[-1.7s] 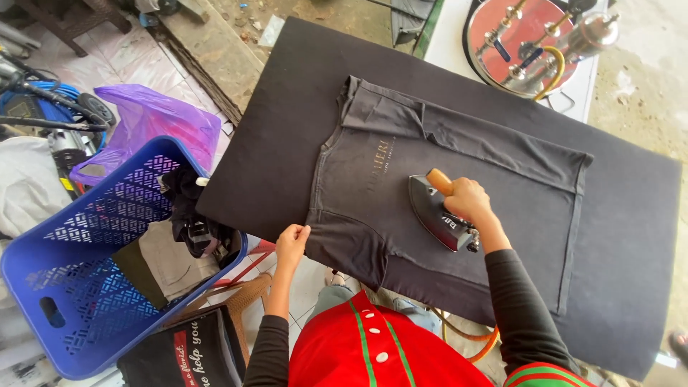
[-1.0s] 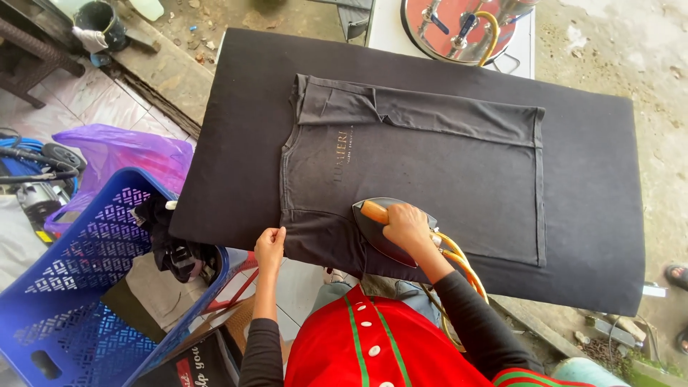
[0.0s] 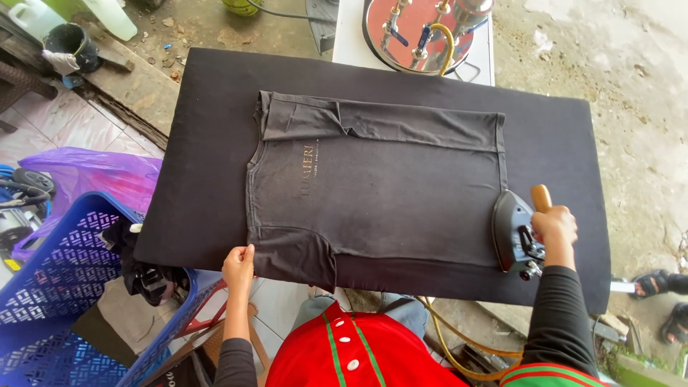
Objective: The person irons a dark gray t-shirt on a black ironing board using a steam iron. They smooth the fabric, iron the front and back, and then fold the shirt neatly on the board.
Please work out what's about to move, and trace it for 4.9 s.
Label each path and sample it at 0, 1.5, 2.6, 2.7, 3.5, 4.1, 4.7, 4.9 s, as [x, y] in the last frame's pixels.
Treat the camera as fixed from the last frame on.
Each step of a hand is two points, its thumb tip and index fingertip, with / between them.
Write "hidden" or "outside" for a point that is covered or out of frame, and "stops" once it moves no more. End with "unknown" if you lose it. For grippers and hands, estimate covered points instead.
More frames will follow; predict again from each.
dark gray t-shirt: [376, 188] [381, 190] [378, 202] [381, 201] stops
steam iron with wooden handle: [521, 229] [547, 222] stops
left hand: [250, 246]/[251, 253] [240, 256]/[225, 275] [272, 157]/[280, 160] [273, 149]/[281, 155] [270, 159]/[274, 165] [337, 166]/[324, 148] [352, 176]/[331, 152] [352, 178]/[336, 152]
right hand: [542, 224]/[542, 223] [513, 274]/[503, 261] [496, 176]/[491, 185] [491, 165]/[495, 177] [501, 175]/[519, 171] [339, 138]/[346, 145] [333, 130]/[339, 134] [341, 130]/[346, 132]

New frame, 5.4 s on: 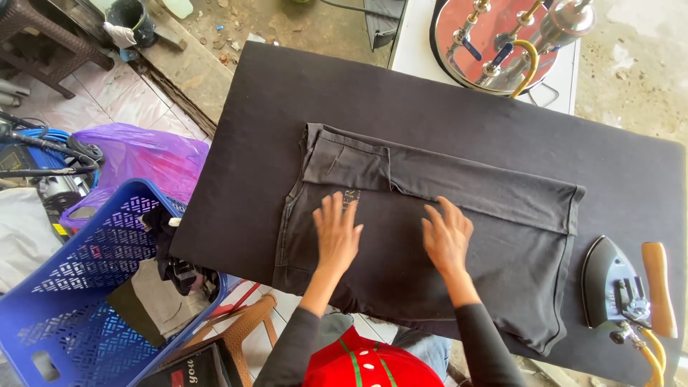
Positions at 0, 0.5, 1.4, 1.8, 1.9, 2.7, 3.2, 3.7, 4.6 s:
left hand: [360, 227]/[353, 202] [285, 232]/[271, 221] [287, 295]/[276, 306] [280, 255]/[275, 273] [287, 224]/[275, 242] [274, 297]/[267, 310] [303, 280]/[298, 272] [385, 318]/[384, 311] [301, 289]/[293, 281]
right hand: [425, 220]/[430, 210] [540, 330]/[565, 341] [550, 344]/[567, 347] [585, 338]/[582, 323] [587, 328]/[581, 306] [554, 359]/[554, 341] [552, 298]/[548, 283] [503, 304]/[516, 287] [542, 353]/[525, 327]

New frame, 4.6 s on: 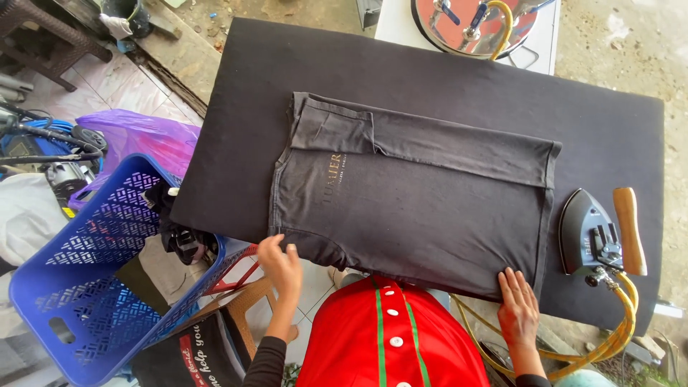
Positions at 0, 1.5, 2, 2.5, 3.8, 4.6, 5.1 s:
dark gray t-shirt: [414, 199] [413, 172] [426, 174] [419, 170] [422, 172] [406, 198] [409, 197]
left hand: [291, 244]/[283, 237] [278, 141]/[275, 155] [298, 163]/[289, 153] [296, 151]/[301, 146] [280, 185]/[274, 183] [256, 217]/[255, 220] [313, 195]/[321, 176]
right hand: [516, 294]/[500, 271] [545, 196]/[547, 208] [393, 180]/[392, 187] [366, 170]/[371, 174] [474, 231]/[476, 218] [530, 279]/[521, 255] [519, 231]/[515, 209]

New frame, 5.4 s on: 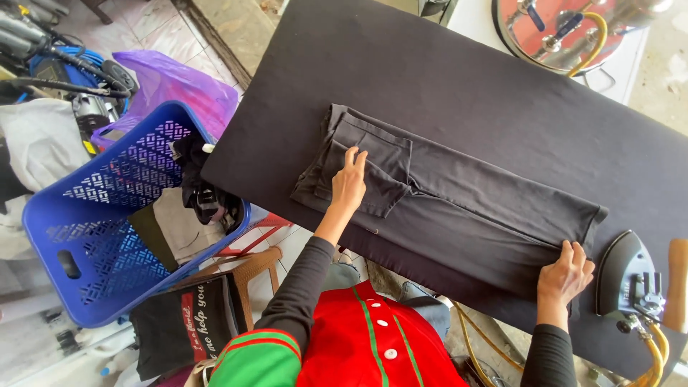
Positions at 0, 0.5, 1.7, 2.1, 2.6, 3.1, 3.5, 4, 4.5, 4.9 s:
dark gray t-shirt: [451, 210] [451, 207] [454, 211] [455, 212] [454, 214] [453, 212] [450, 210] [441, 198] [443, 203] [446, 205]
left hand: [353, 175]/[363, 155] [331, 194]/[337, 198] [322, 151]/[316, 152] [321, 160]/[316, 157] [321, 163]/[316, 159] [342, 159]/[342, 143] [353, 139]/[343, 118] [410, 192]/[411, 187] stops
right hand: [565, 262]/[567, 241] [570, 291]/[566, 286] [557, 242]/[551, 231] [534, 229]/[525, 218] [399, 191]/[395, 177] [405, 192]/[401, 177] [436, 196]/[431, 191] [561, 246]/[559, 235] [579, 252]/[574, 248] [530, 205]/[553, 192]

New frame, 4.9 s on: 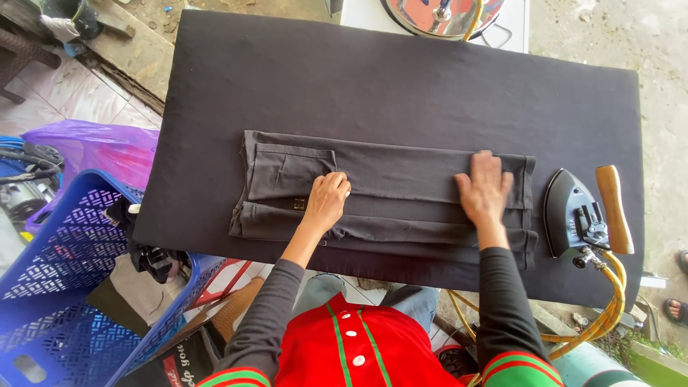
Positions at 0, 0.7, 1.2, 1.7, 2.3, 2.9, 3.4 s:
left hand: [348, 193]/[346, 190] [249, 235]/[246, 237] [234, 194]/[236, 203] [238, 180]/[235, 179] [299, 222]/[289, 201] [301, 228]/[284, 204] [328, 246]/[332, 229]
right hand: [463, 174]/[480, 155] [472, 244]/[471, 238] [516, 215]/[511, 208] [516, 206]/[513, 201] [330, 189]/[333, 200] [432, 239]/[449, 219] [583, 218]/[611, 198]

